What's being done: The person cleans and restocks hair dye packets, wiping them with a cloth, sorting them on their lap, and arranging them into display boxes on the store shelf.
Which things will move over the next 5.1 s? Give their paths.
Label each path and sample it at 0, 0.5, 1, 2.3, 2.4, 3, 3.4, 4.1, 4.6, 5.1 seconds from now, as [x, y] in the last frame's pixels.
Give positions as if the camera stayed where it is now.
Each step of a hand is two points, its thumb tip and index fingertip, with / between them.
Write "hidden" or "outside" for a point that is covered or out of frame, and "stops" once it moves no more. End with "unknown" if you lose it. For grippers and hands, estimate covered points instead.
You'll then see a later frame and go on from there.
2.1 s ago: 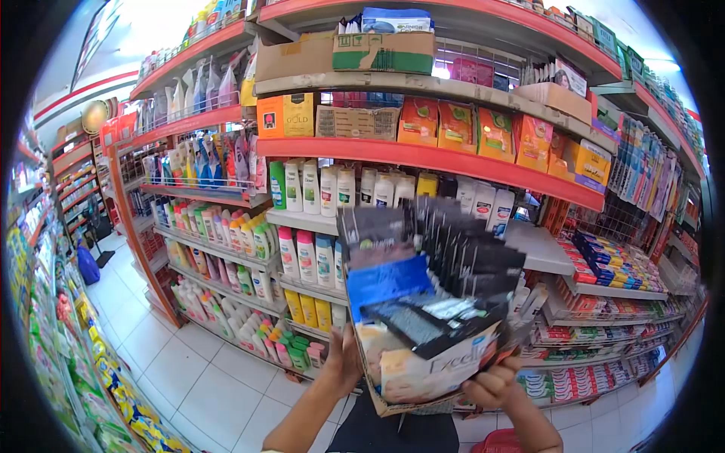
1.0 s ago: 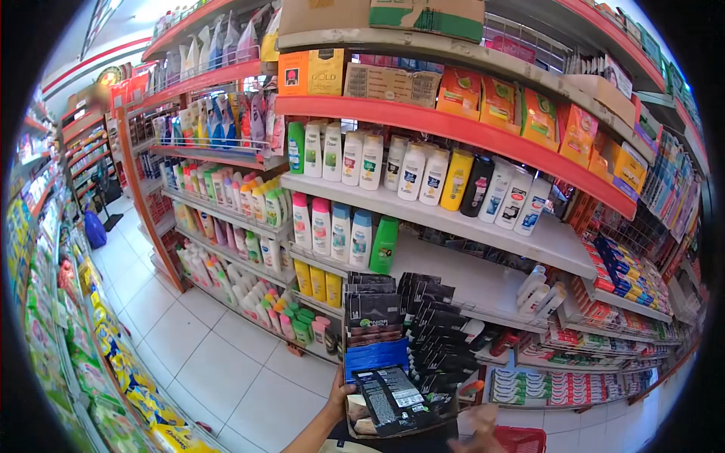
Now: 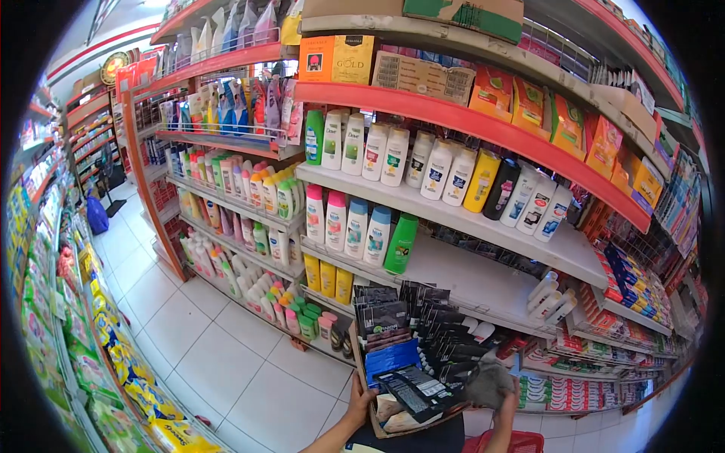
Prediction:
cardboard display box of hair dye packets: [413, 365] [423, 365] [423, 368] [469, 334] [469, 325] [472, 303] [477, 296] [481, 291] [483, 282] [483, 282]
gray checkered cloth: [489, 384] [470, 430] [469, 437] [476, 415] [475, 409] [485, 370] [491, 350] [491, 348] [489, 335] [488, 330]
black Garnier Men packet: [418, 393] [432, 392] [427, 408] [444, 356] [446, 345] [465, 281] hidden hidden hidden hidden
stack of black hair dye packets: [381, 310] [387, 316] [388, 319] [455, 258] [457, 257] hidden hidden hidden hidden hidden
left hand: [377, 390]/[368, 370] [392, 394]/[378, 373] [395, 403]/[382, 377] [409, 331]/[411, 322] [411, 322]/[416, 315] [423, 285]/[421, 286] [435, 266]/[427, 272] [457, 264]/[448, 252] [466, 259]/[453, 242] [468, 257]/[454, 243]
right hand: [502, 390]/[509, 376] [487, 400]/[482, 385] [473, 406]/[471, 396] [490, 387]/[505, 365] [490, 380]/[504, 361] [506, 334]/[507, 325] [512, 310]/[510, 304] [512, 304]/[512, 299] [513, 294]/[512, 290] [513, 292]/[510, 289]

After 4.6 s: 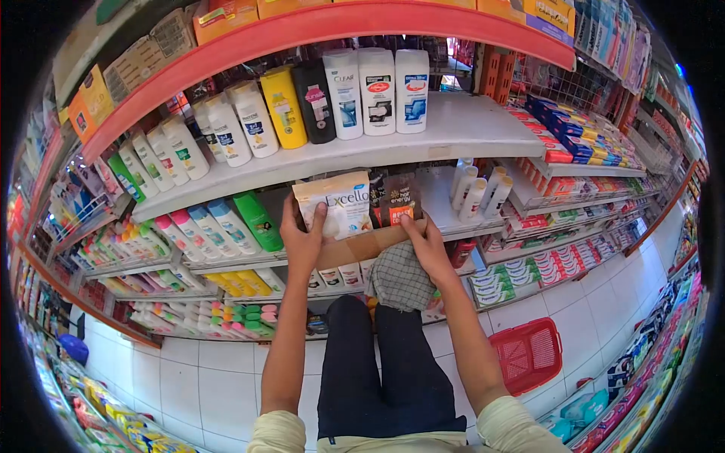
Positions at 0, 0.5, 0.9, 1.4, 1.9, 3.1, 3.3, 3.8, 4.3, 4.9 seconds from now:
cardboard display box of hair dye packets: [359, 220] [360, 220] [367, 234] [376, 255] [378, 278] [378, 299] [361, 297] [370, 276] [376, 247] [375, 224]
gray checkered cloth: [401, 277] [398, 271] [409, 285] [415, 314] [420, 347] [486, 344] [460, 388] [447, 376] [453, 330] [450, 286]
black Garnier Men packet: hidden hidden hidden [366, 204] [364, 259] [433, 320] [425, 324] [437, 283] [436, 234] [425, 190]
stack of black hair dye packets: hidden hidden hidden hidden [321, 207] [290, 277] [275, 295] [283, 293] [292, 260] [291, 215]
left hand: [321, 206]/[301, 192] [319, 204]/[301, 193] [330, 228]/[304, 209] [331, 260]/[302, 232] [296, 297]/[292, 281] [328, 343]/[331, 313] [318, 356]/[326, 330] [350, 340]/[342, 316] [363, 304]/[348, 289] [356, 255]/[335, 250]
right hand: [406, 217]/[410, 208] [407, 213]/[406, 207] [421, 229]/[419, 223] [435, 254]/[430, 255] [445, 295]/[445, 278] [506, 294]/[487, 279] [470, 341]/[464, 318] [468, 324]/[453, 308] [470, 273]/[450, 271] [460, 223]/[444, 228]

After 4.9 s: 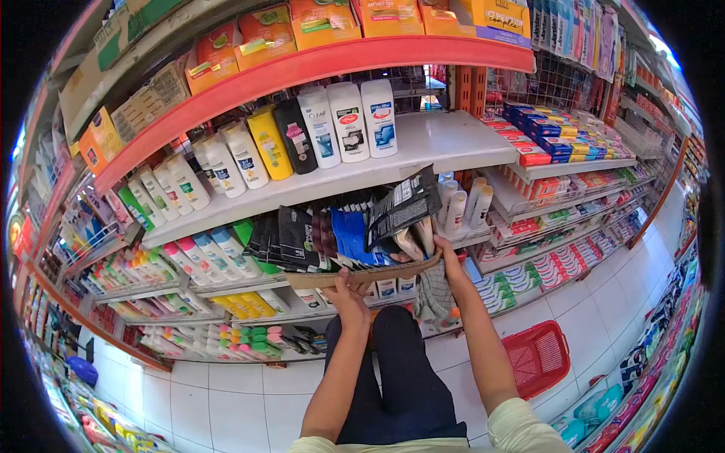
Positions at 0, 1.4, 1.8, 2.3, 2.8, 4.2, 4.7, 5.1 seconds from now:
cardboard display box of hair dye packets: [353, 241] [345, 225] [343, 226] [348, 233] [359, 233] stops
gray checkered cloth: [434, 294] [423, 250] [419, 252] [427, 251] [418, 252] [407, 247] stops
black Garnier Men packet: [403, 207] [373, 209] [377, 214] [383, 218] [367, 205] [355, 217] [368, 216] [377, 215]
stack of black hair dye packets: [281, 238] [291, 223] [294, 225] stops
left hand: [343, 271]/[327, 268] [335, 227]/[334, 228] [338, 242]/[321, 230] [368, 234]/[366, 211] [353, 223]/[349, 206] [357, 222]/[333, 203] [379, 205]/[370, 178] [367, 190]/[361, 184]
right hand: [437, 234]/[426, 241] [406, 203]/[403, 206] [406, 208]/[404, 212] [411, 211]/[412, 214] [413, 205]/[420, 202] stops

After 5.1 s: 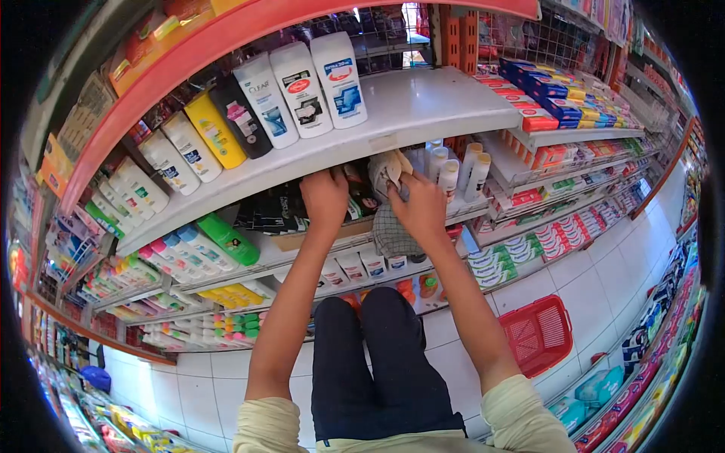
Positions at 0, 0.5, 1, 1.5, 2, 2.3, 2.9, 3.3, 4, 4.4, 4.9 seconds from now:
gray checkered cloth: [394, 230] [395, 229] [395, 230] [394, 230] [389, 237] [386, 237] [384, 237] [385, 238] [375, 339] [407, 359] [414, 368]
black Garnier Men packet: [358, 198] [358, 198] [358, 198] [358, 198] [358, 198] [347, 195] [339, 200] [316, 201] [321, 300] [379, 320] [392, 330]
left hand: [337, 166]/[330, 160] [305, 175]/[298, 165] [320, 171]/[320, 164] [339, 144]/[331, 125] [327, 201]/[311, 189] [349, 185]/[338, 168] [345, 197]/[335, 173] [291, 213]/[285, 194] [313, 310]/[301, 290] [277, 244]/[249, 237] [279, 210]/[241, 213]
right hand: [395, 187]/[402, 180] [395, 187]/[402, 180] [395, 186]/[402, 180] [394, 185]/[402, 179] [383, 188]/[393, 178] [380, 191]/[391, 182] [378, 190]/[388, 182] [381, 192]/[391, 184] [352, 299]/[359, 279] [389, 325]/[395, 318] [401, 333]/[405, 330]

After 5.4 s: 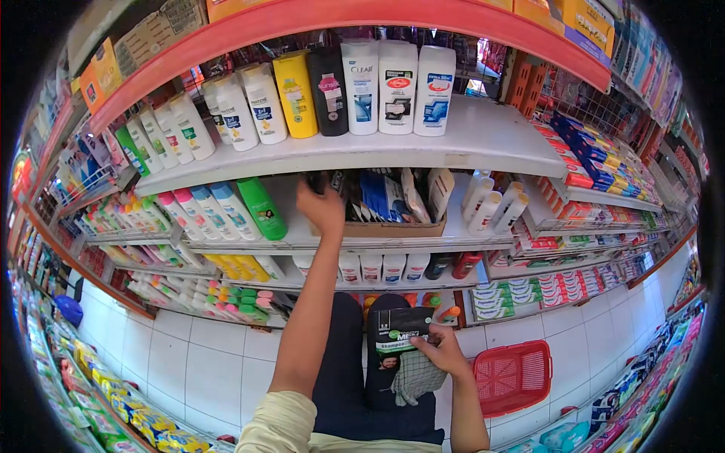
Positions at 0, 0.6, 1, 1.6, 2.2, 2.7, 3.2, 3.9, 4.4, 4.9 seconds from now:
gray checkered cloth: [416, 377] [414, 382] [433, 382] [434, 380] [397, 351] [391, 350] [401, 358] [387, 384] [389, 396] [373, 383]
black Garnier Men packet: [402, 337] [400, 342] [423, 341] [424, 337] [369, 331] [363, 333] [369, 336] [375, 335] stops
stack of black hair dye packets: [323, 185] [302, 201] [316, 294] [351, 321] [341, 332] [334, 329] [335, 331] [341, 329] stops
left hand: [323, 175]/[311, 176] [257, 186]/[255, 188] [280, 268]/[278, 264] [324, 300]/[320, 301] [336, 335]/[325, 339] [303, 340]/[291, 321] [322, 339]/[300, 321] [398, 396]/[391, 372] [384, 406]/[382, 392] [368, 393]/[367, 380]
right hand: [413, 341]/[413, 338] [410, 346]/[411, 343] [433, 345]/[434, 343] [426, 340]/[425, 333] [377, 333]/[377, 315] [369, 331]/[365, 304] [382, 336]/[377, 315] [391, 362]/[389, 345] [316, 214]/[319, 206] [321, 216]/[328, 196]

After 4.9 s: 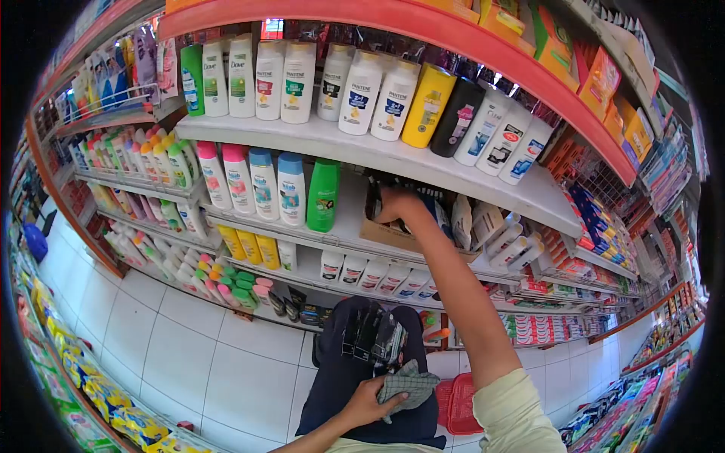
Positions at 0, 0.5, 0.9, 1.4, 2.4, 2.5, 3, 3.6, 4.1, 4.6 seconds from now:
gray checkered cloth: [408, 387] [408, 388] [409, 387] [410, 387] [316, 367] [317, 366] [320, 375] [335, 377] [328, 377] [339, 374]
bunch of small hair dye sachets: [391, 222] [394, 221] [411, 224] [426, 228] [436, 380] [422, 394] [377, 394] [374, 388] [363, 390] [380, 384]
left hand: [405, 396]/[400, 385] [405, 396]/[401, 386] [405, 394]/[401, 387] [407, 395]/[400, 386] [320, 377]/[320, 370] [321, 374]/[320, 368] [325, 378]/[321, 374] [363, 399]/[345, 388] [352, 398]/[344, 393] [364, 391]/[347, 383]
right hand: [377, 220]/[382, 202] [384, 221]/[377, 202] [387, 208]/[392, 191] [417, 203]/[414, 185] [462, 375]/[446, 364] [443, 397]/[428, 383] [349, 425]/[353, 387] [384, 411]/[383, 384] [386, 397]/[392, 375] [408, 388]/[415, 363]

